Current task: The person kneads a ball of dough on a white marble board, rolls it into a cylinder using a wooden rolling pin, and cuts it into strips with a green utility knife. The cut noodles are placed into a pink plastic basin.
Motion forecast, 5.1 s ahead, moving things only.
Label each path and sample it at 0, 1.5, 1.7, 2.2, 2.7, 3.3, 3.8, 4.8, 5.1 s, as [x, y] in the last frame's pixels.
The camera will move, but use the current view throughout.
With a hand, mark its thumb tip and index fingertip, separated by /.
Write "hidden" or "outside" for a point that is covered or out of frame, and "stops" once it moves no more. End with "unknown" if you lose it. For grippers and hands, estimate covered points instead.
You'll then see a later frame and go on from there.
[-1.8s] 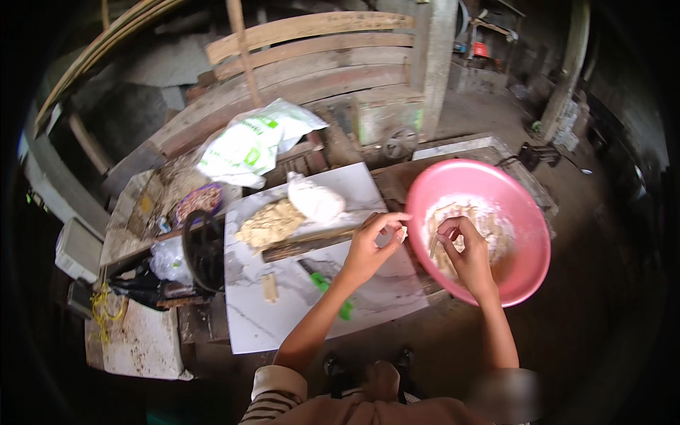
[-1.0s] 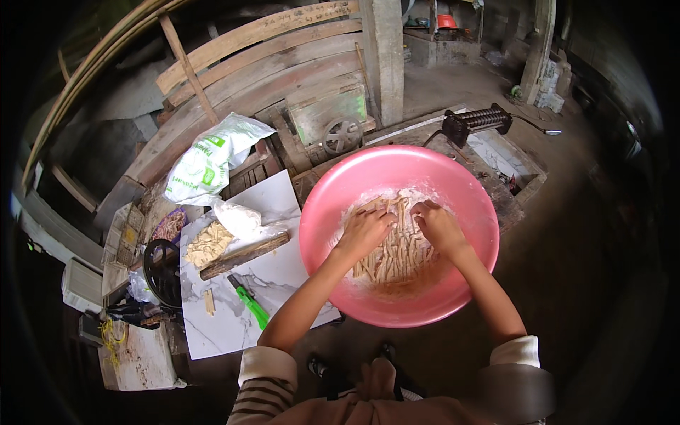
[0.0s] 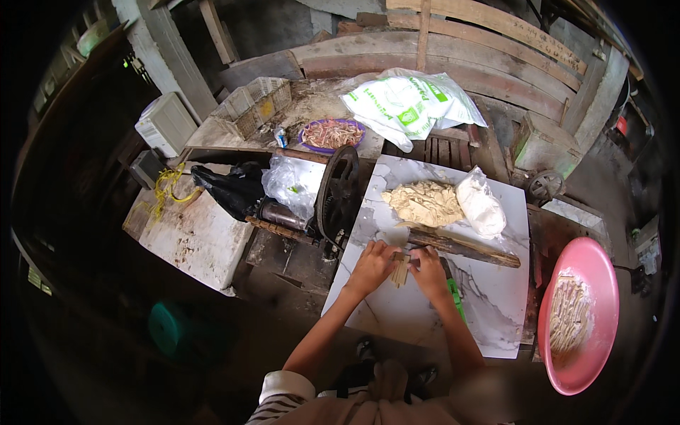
dough strip: [396, 269] [531, 286] [575, 314] [566, 327] hidden hidden hidden hidden hidden
dough strip: [405, 271] [551, 298] [598, 322] [579, 328] hidden hidden hidden hidden hidden
dough strip: [398, 271] [398, 271] [398, 271] [398, 271] [398, 271] [398, 271] [394, 273] [398, 274] [460, 277]
dough strip: [403, 272] [403, 272] [403, 272] [403, 272] [403, 272] [403, 272] [399, 275] [402, 276] [484, 280]
left hand: [395, 262]/[398, 250] [526, 281]/[527, 273] [575, 308]/[577, 300] [568, 322]/[566, 318] [584, 294]/[582, 291] [384, 287]/[383, 285] [396, 259]/[400, 250] [401, 260]/[402, 253] [470, 267]/[479, 258]
right hand: [407, 267]/[412, 254] [554, 296]/[558, 293] [591, 322]/[594, 320] [574, 326]/[575, 322] [604, 309]/[605, 300] [434, 290]/[430, 283] [401, 269]/[407, 260] [406, 264]/[411, 259] [487, 273]/[491, 265]

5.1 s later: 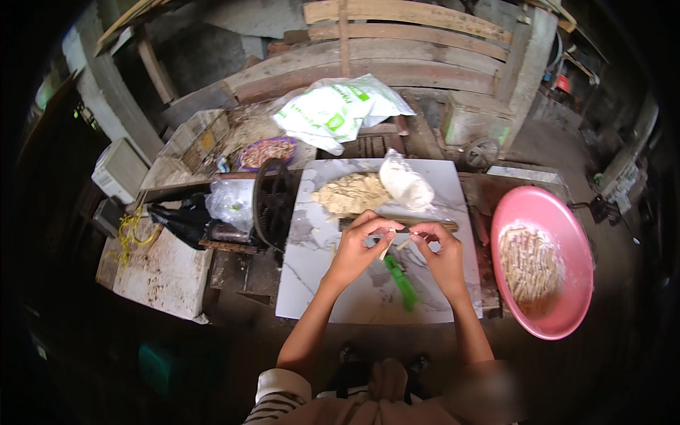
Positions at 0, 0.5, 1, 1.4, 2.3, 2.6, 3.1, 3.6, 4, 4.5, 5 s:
dough strip: [386, 248] [539, 285] [545, 274] hidden hidden hidden hidden hidden hidden hidden hidden
dough strip: [405, 242] [560, 290] [563, 277] hidden hidden hidden hidden hidden hidden hidden hidden
dough strip: [335, 258] [335, 258] [335, 258] [335, 258] [335, 258] [335, 258] [332, 248] [349, 237] [500, 247] [519, 298] hidden
left hand: [393, 236]/[399, 226] [537, 287]/[535, 281] [542, 276]/[540, 271] [491, 280]/[487, 277] [332, 253]/[329, 241] [333, 252]/[332, 239] [337, 259]/[335, 249] [359, 252]/[356, 246] [482, 250]/[482, 244] [500, 293]/[501, 289] [486, 274]/[480, 270]
right hand: [414, 239]/[416, 230] [548, 287]/[552, 284] [554, 276]/[555, 275] [506, 286]/[507, 282] [339, 253]/[341, 245] [338, 253]/[338, 243] [342, 250]/[341, 246] [365, 234]/[363, 227] [501, 256]/[505, 245] [519, 299]/[518, 297] [511, 272]/[513, 271]

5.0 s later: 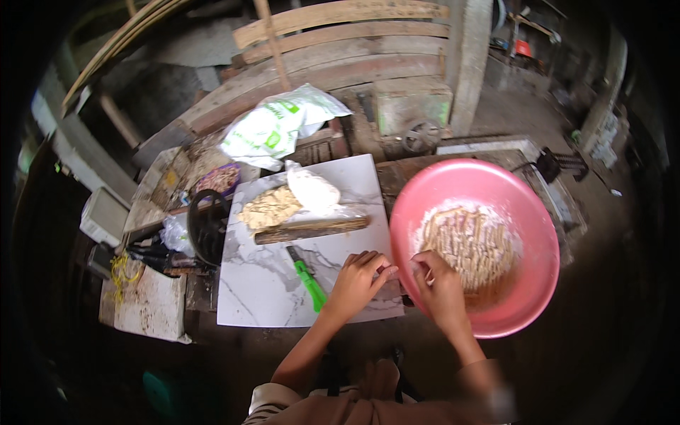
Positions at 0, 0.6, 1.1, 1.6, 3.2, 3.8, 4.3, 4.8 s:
green utility knife: [306, 278] [306, 278] [306, 278] [316, 290] [373, 237] stops
wooden rolling pin: [311, 229] [308, 232] [358, 247] stops
left hand: [390, 270]/[383, 266] [273, 249]/[264, 234] [319, 234]/[318, 221] [308, 261]/[310, 241] [272, 236]/[255, 202] [268, 225]/[256, 211] [267, 227]/[253, 211] [270, 227]/[251, 209]
right hand: [412, 265]/[418, 264] [304, 242]/[303, 222] [350, 254]/[355, 234] [311, 273]/[321, 257] [270, 229]/[265, 194] [267, 220]/[265, 204] [270, 217]/[267, 201] [268, 220]/[264, 211]

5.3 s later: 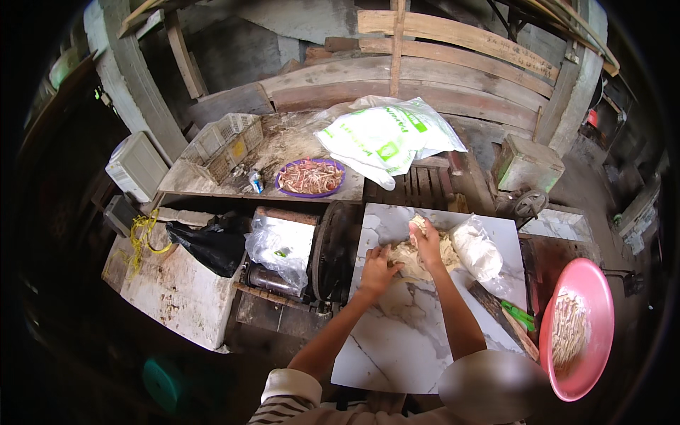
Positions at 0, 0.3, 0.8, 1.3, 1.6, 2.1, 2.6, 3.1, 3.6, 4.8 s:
small lump of dough: [419, 225] [430, 229] [436, 261] [461, 317] [453, 337] [429, 345] [417, 323] [440, 326] [438, 329] [435, 331]
left hand: [401, 266]/[389, 246] [399, 256]/[386, 239] [409, 246]/[422, 242] [450, 283]/[462, 280] [458, 316]/[461, 303] [419, 310]/[425, 326] [387, 295]/[410, 286] [438, 293]/[450, 289] [446, 302]/[446, 319] [440, 309]/[445, 305]
right hand: [410, 225]/[411, 219] [434, 219]/[432, 212] [465, 237]/[453, 238] [479, 296]/[469, 296] [463, 320]/[470, 308] [464, 318]/[454, 305] [422, 321]/[420, 313] [453, 308]/[439, 318] [473, 308]/[471, 300] [444, 316]/[448, 307]

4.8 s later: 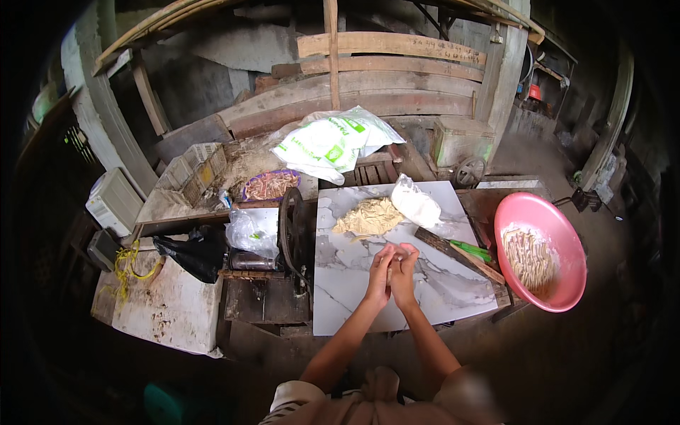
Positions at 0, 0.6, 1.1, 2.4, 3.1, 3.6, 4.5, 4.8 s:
wooden rolling pin: [460, 256] [460, 256] [460, 256] [460, 256] [460, 256] [460, 256] [414, 255] [405, 268]
left hand: [387, 247]/[394, 248] [366, 245]/[378, 255] [358, 248]/[372, 246] [365, 244]/[375, 243] [384, 272]/[381, 262] [398, 265]/[397, 250] [365, 247]/[359, 253] [364, 262]/[361, 267]
right hand: [395, 256]/[397, 249] [403, 247]/[395, 244] [371, 262]/[368, 245] [389, 261]/[379, 254] [389, 272]/[391, 255] [445, 288]/[445, 274] [407, 266]/[405, 249] [391, 264]/[396, 260]

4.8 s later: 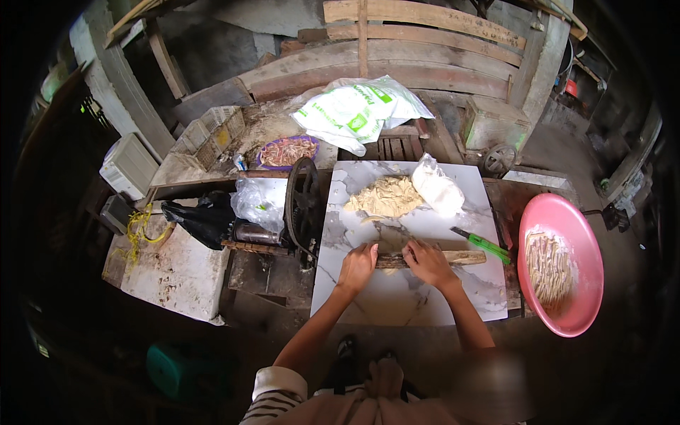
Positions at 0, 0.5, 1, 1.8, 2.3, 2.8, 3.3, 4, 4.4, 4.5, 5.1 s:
wooden rolling pin: [419, 259] [417, 265] [419, 273] [421, 278] [422, 257] [423, 253] [423, 280] [423, 273] stops
left hand: [376, 247]/[372, 251] [377, 241]/[376, 237] [376, 267]/[378, 270] [379, 271]/[368, 245] [382, 235]/[370, 213] [383, 228]/[372, 208] [386, 274]/[374, 251] [388, 265]/[378, 242] [384, 259]/[373, 237] [380, 250]/[367, 228] [380, 262]/[364, 237]
right hand: [404, 253]/[410, 249] [403, 249]/[406, 253] [400, 271]/[403, 252] [400, 273]/[406, 251] [400, 244]/[407, 227] [400, 235]/[405, 219] [398, 279]/[407, 255] [397, 270]/[407, 248] [405, 246]/[414, 233] [401, 249]/[408, 235] [408, 260]/[416, 243]

